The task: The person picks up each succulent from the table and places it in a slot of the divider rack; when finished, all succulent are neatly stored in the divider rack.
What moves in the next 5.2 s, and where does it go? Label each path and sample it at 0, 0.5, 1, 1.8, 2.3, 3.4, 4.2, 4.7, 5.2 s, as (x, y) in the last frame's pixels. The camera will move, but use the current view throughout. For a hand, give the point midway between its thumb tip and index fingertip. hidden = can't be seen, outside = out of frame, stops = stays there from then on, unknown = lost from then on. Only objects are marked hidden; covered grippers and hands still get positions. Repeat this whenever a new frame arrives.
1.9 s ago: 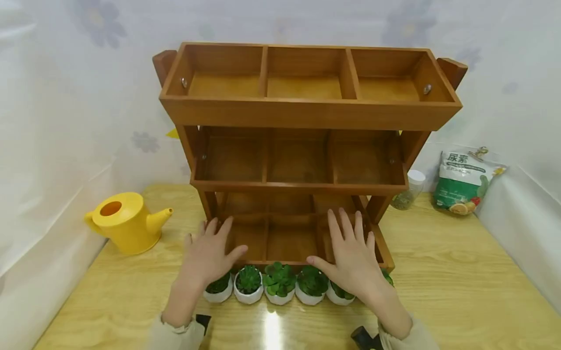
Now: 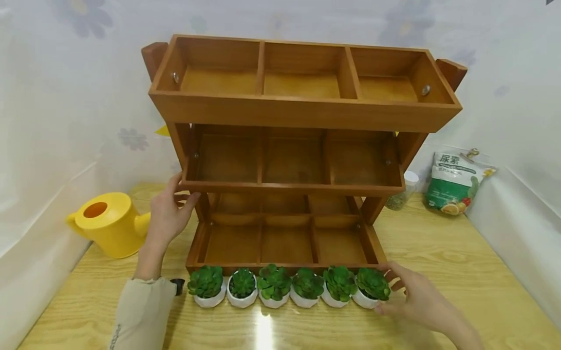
succulent in white pot: (371, 288) (371, 287) (371, 287) (378, 288) (385, 254) (373, 189) (375, 176) (362, 218) (347, 232)
right hand: (377, 288) (372, 287) (369, 289) (380, 288) (384, 253) (376, 191) (380, 175) (364, 218) (349, 232)

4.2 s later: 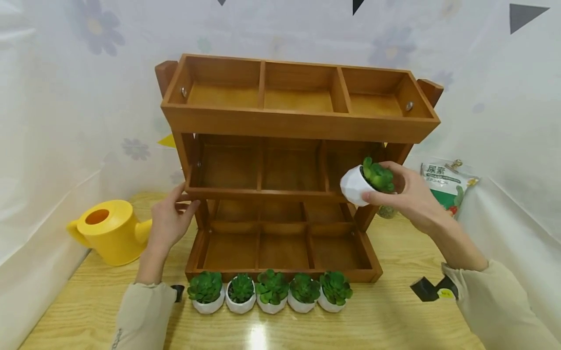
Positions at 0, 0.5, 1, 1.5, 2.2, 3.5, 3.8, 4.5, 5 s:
succulent in white pot: (366, 182) (355, 221) (342, 236) (330, 236) (329, 241) stops
right hand: (370, 181) (357, 222) (344, 237) (331, 237) (332, 243) (353, 239) (349, 257) (349, 282) (345, 286)

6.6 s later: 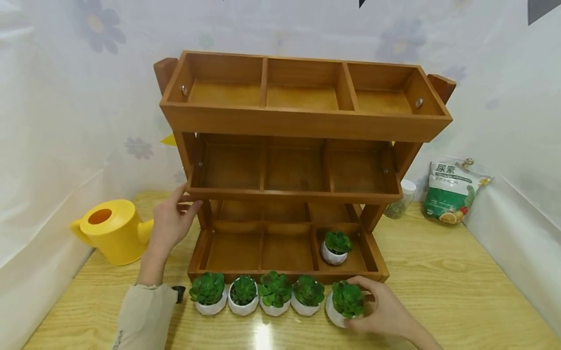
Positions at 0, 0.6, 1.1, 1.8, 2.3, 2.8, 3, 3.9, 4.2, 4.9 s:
succulent in white pot: (345, 302) (338, 279) (320, 252) (301, 242) (285, 240) (280, 242) (279, 247) (285, 249) stops
right hand: (346, 302) (340, 276) (322, 252) (302, 241) (287, 241) (281, 241) (281, 246) (290, 248) (298, 242) (317, 268)

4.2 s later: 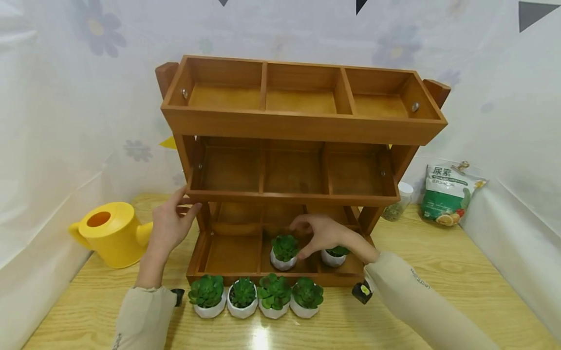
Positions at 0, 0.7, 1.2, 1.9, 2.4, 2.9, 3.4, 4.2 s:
succulent in white pot: (307, 297) (307, 297) (307, 297) (306, 296) (306, 298) (307, 299) (310, 302) (303, 268)
right hand: (297, 244) (316, 270) (319, 291) (311, 300) (309, 299) (308, 300) (309, 303) (306, 267)

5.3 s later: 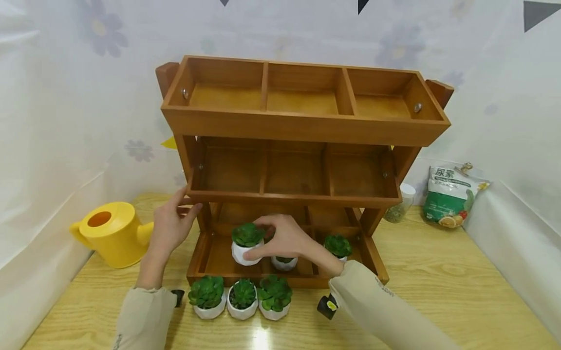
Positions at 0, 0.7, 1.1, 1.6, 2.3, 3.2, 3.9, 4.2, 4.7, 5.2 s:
succulent in white pot: (248, 243) (227, 245) (222, 247) (228, 245) (227, 250) stops
right hand: (252, 241) (231, 242) (224, 244) (231, 243) (231, 252) (235, 241) (272, 276) (291, 283) (287, 300) (281, 308)

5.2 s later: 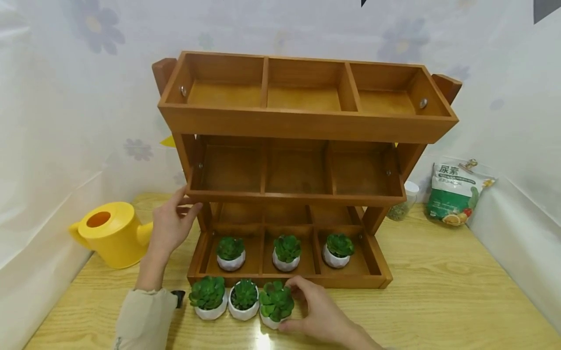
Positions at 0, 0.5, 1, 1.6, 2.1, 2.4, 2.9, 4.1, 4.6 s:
leafy succulent in white pot: (276, 304) (277, 309) (280, 309) (289, 302) (306, 275) (318, 258) (348, 218) (353, 164) (356, 168)
right hand: (282, 308) (276, 311) (278, 312) (290, 304) (305, 277) (319, 259) (349, 221) (358, 161) (358, 167)

